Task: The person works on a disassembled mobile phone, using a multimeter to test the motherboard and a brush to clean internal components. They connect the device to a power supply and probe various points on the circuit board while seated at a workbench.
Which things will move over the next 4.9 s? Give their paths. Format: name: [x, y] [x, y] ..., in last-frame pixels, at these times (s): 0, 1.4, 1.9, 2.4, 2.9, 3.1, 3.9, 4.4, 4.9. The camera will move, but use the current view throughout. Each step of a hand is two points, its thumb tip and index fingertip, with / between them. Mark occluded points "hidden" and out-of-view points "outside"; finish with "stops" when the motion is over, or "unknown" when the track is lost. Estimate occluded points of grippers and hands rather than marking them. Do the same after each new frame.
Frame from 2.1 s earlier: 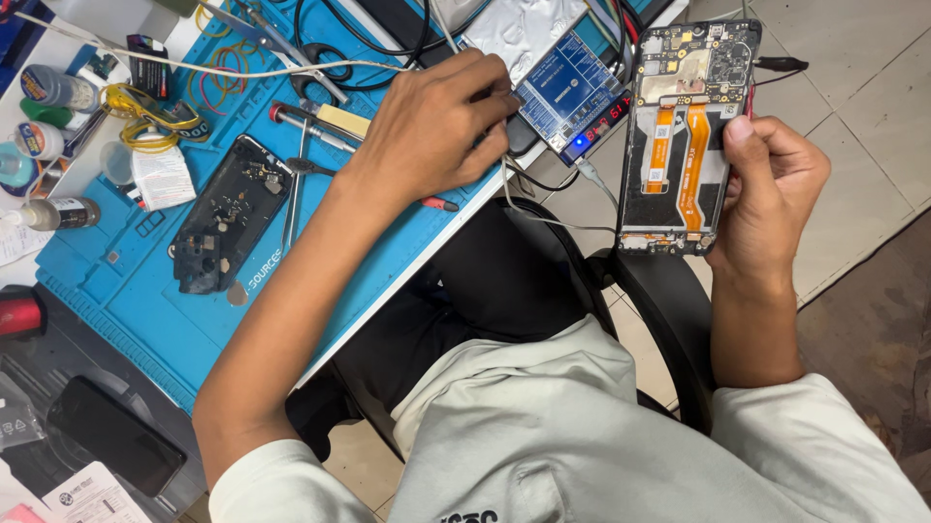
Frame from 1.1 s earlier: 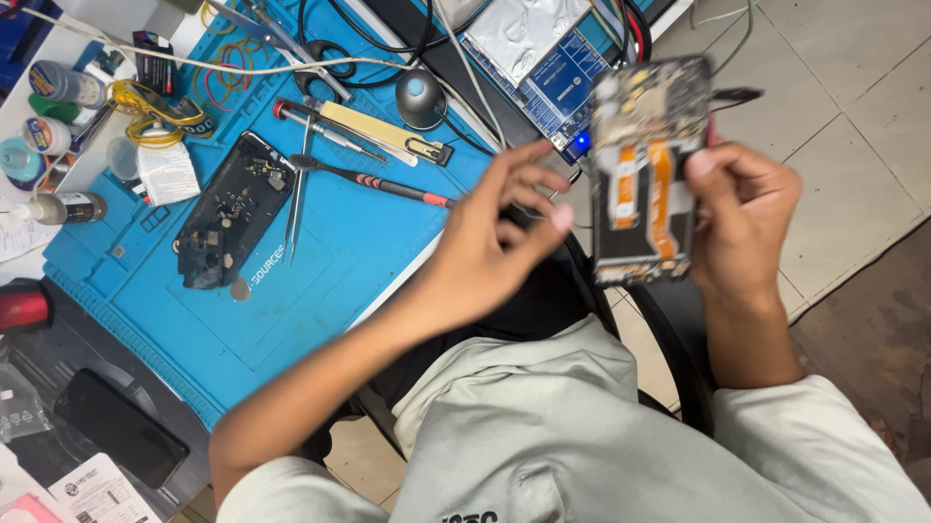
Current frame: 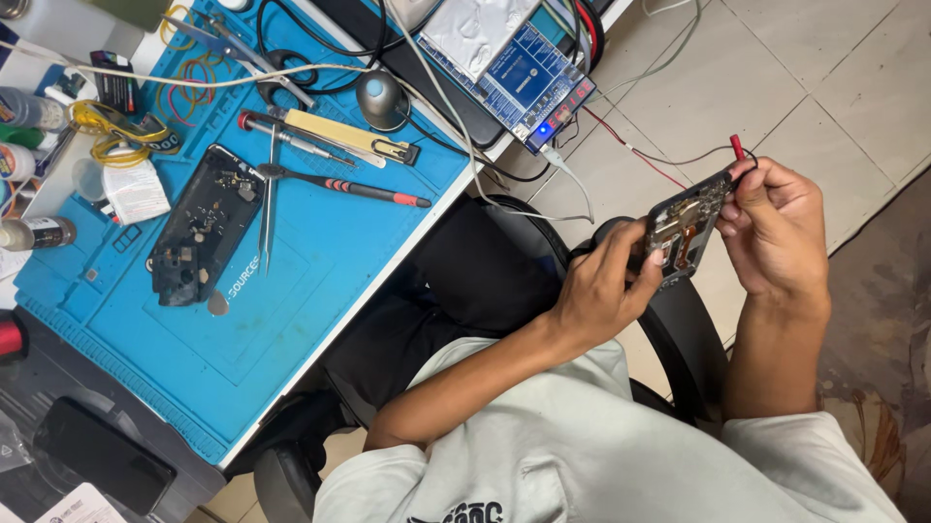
opened phone with exposed motherboard and orange flex cables: [684, 231] [670, 296] [679, 294] [664, 278] [687, 281] [697, 282] stops
red and black power leads with clips: [739, 155] [734, 174] [708, 176] [674, 172] [702, 173] [711, 177] stops
left hand: [660, 255]/[649, 222] [681, 226]/[680, 210] [694, 211]/[703, 201] [684, 194]/[692, 152] [698, 199]/[705, 167] stops
right hand: [752, 170]/[735, 183] [779, 176]/[745, 198] [751, 184]/[715, 202] [712, 178]/[699, 173] [707, 185]/[697, 177] [722, 184]/[693, 174] [714, 179]/[685, 184] [712, 176]/[684, 185] [714, 172]/[686, 184]

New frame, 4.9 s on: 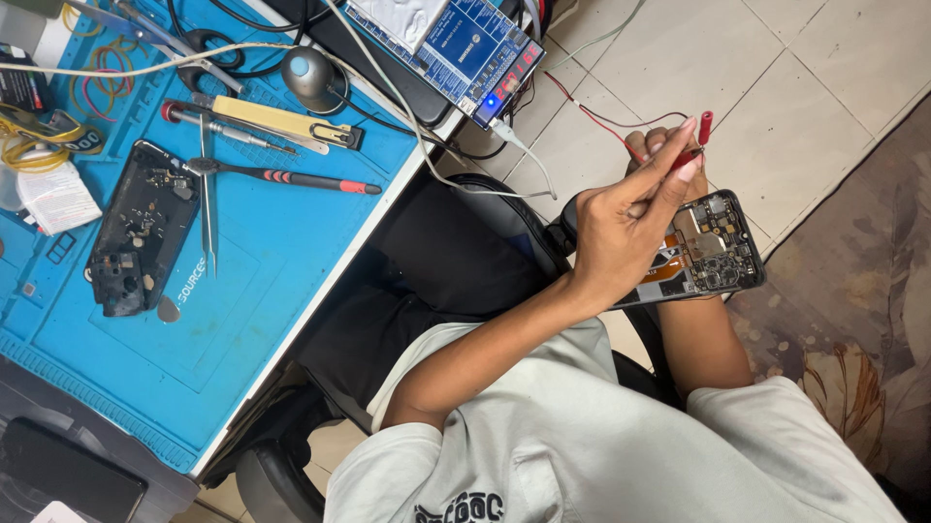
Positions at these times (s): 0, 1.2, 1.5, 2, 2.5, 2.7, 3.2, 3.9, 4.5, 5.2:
opened phone with exposed motherboard and orange flex cables: [684, 254] [671, 243] [664, 261] [632, 334] [614, 331] [596, 311] [434, 317] [192, 366] [206, 363] [208, 364]
red and black power leads with clips: [692, 151] [669, 130] [664, 103] [601, 110] hidden hidden hidden hidden hidden hidden
left hand: [686, 171]/[683, 133] [679, 165]/[658, 105] [664, 188]/[640, 118] [656, 258]/[668, 215] [631, 256]/[648, 230] [584, 239]/[610, 236] [376, 272]/[406, 277] [150, 370]/[165, 365] [163, 362]/[168, 351] [164, 364]/[169, 348]
right hand: [697, 136]/[668, 151] [689, 132]/[661, 142] [690, 104]/[662, 111] [622, 87]/[599, 110] [632, 87]/[617, 94] [668, 80]/[650, 80] [514, 234]/[501, 210] [173, 335]/[170, 334] [182, 328]/[188, 320] [193, 331]/[199, 323]

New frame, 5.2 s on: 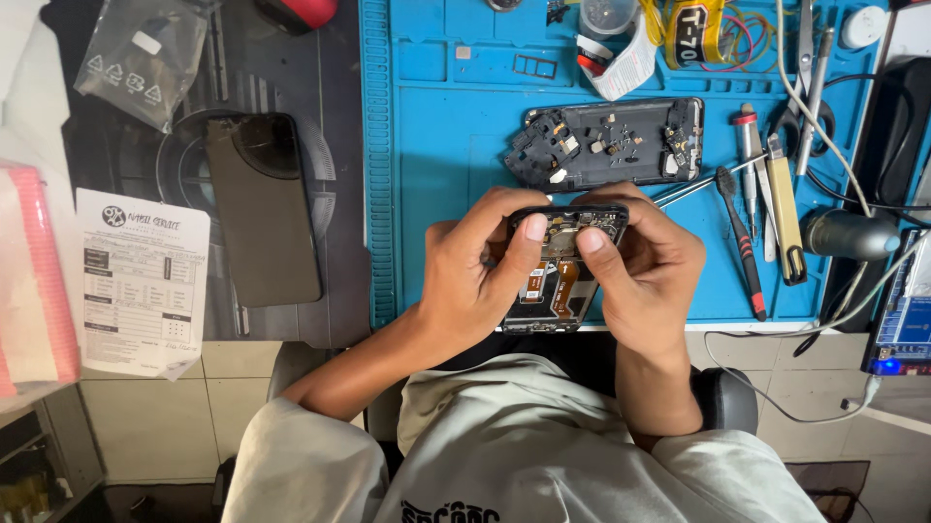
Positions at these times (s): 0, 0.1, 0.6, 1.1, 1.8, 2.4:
opened phone with exposed motherboard and orange flex cables: [559, 269] [558, 270] [558, 265] [487, 261] [481, 258] [514, 277]
left hand: [542, 223]/[544, 207] [540, 220]/[540, 206] [541, 223]/[531, 220] [462, 189]/[470, 179] [466, 187]/[476, 166] [523, 224]/[531, 212]
right hand: [584, 232]/[582, 224] [582, 227]/[580, 220] [570, 232]/[594, 176] [638, 162]/[660, 113] [616, 156]/[615, 137] [606, 152]/[606, 144]

